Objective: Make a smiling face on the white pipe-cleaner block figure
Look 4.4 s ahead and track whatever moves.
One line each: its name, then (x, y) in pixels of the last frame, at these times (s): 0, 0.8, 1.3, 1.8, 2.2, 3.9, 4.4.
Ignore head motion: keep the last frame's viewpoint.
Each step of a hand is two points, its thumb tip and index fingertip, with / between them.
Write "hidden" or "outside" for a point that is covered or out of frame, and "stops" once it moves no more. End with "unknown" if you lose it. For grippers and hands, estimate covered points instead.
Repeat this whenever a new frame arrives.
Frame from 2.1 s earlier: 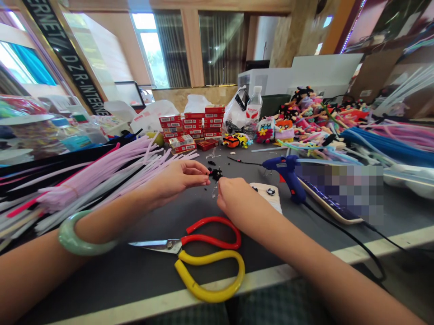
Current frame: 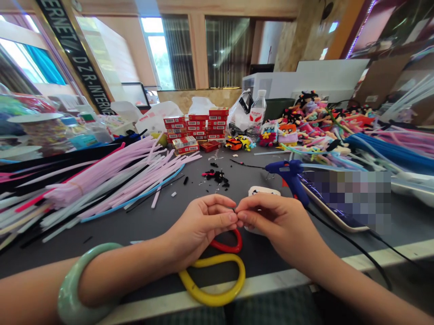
white pipe-cleaner block figure: (264, 196) (264, 196) (264, 196) (264, 196) (270, 211) (250, 200) (251, 202)
small black pipe-cleaner piece: (235, 212) (234, 217) hidden hidden hidden (300, 223) (300, 223)
small black pipe-cleaner piece: (234, 210) (233, 218) hidden hidden hidden (296, 224) (296, 224)
left hand: (245, 219)/(234, 207) (246, 229)/(234, 209) (244, 239)/(226, 207) (248, 226)/(240, 201) (281, 249)/(268, 188) (265, 229)/(246, 173) (262, 216)/(242, 172)
right hand: (238, 215)/(234, 218) (234, 221)/(233, 227) (233, 227)/(229, 231) (283, 216)/(281, 227) (297, 222)/(286, 229) (317, 246)/(345, 261) (285, 188)/(295, 193)

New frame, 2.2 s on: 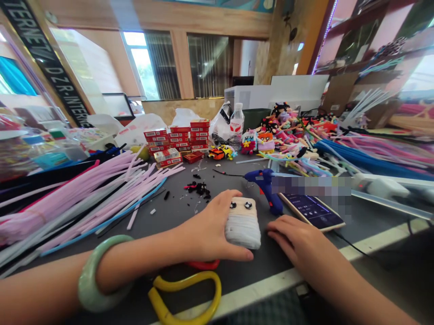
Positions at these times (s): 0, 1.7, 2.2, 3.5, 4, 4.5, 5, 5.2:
white pipe-cleaner block figure: (243, 223) (225, 214) (225, 216) (227, 219) stops
blue hot glue gun: (264, 183) (264, 183) (265, 181) (304, 206) stops
left hand: (253, 261)/(244, 199) (240, 242)/(223, 185) (236, 229)/(218, 186) (233, 233)/(223, 202) stops
right hand: (272, 230)/(264, 238) (290, 252)/(313, 264) (262, 196)/(272, 200) (303, 225)/(298, 224) (303, 226)/(300, 226) (303, 224)/(303, 228) (304, 223)/(301, 225) (304, 222)/(301, 225)

